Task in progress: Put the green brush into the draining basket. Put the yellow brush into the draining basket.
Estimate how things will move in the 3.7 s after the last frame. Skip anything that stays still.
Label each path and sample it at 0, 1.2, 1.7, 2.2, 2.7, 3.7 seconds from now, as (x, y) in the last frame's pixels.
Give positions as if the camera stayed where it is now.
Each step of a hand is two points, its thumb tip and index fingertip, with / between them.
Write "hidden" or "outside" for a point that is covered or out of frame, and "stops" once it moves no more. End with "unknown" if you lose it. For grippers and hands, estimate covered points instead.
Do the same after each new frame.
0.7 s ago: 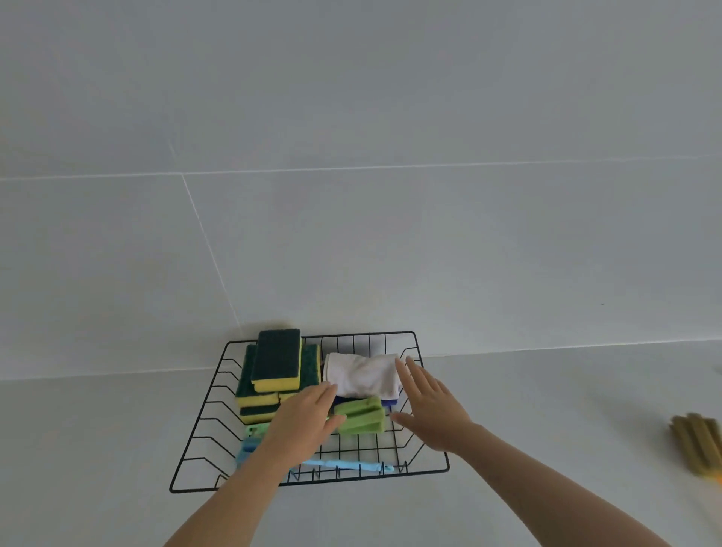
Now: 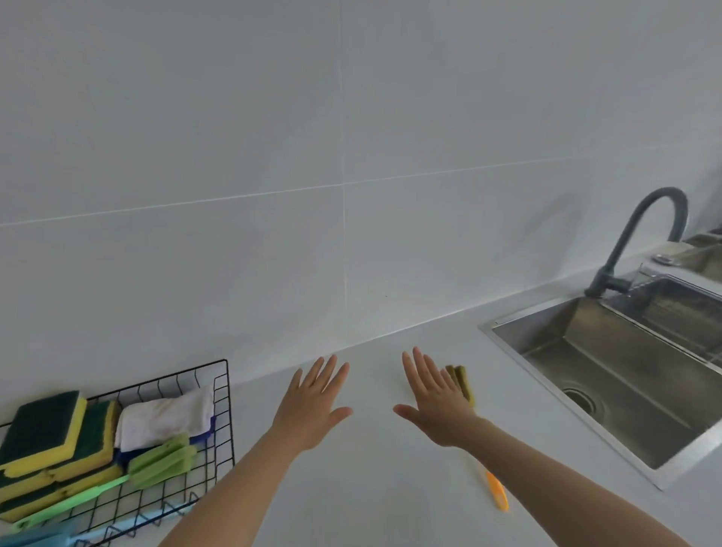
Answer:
yellow sponge brush with orange handle: (477, 440) (482, 438) (439, 400) (288, 415) (123, 463) (98, 501)
left hand: (350, 403)/(344, 359) (493, 456)/(472, 444) (425, 419)/(424, 408) (252, 428)/(274, 407) (75, 479)/(113, 448) (73, 511)/(95, 496)
right hand: (390, 402)/(406, 350) (468, 396)/(440, 385) (453, 373)/(435, 354) (331, 395)/(323, 369) (189, 440)/(182, 414) (153, 493)/(161, 471)

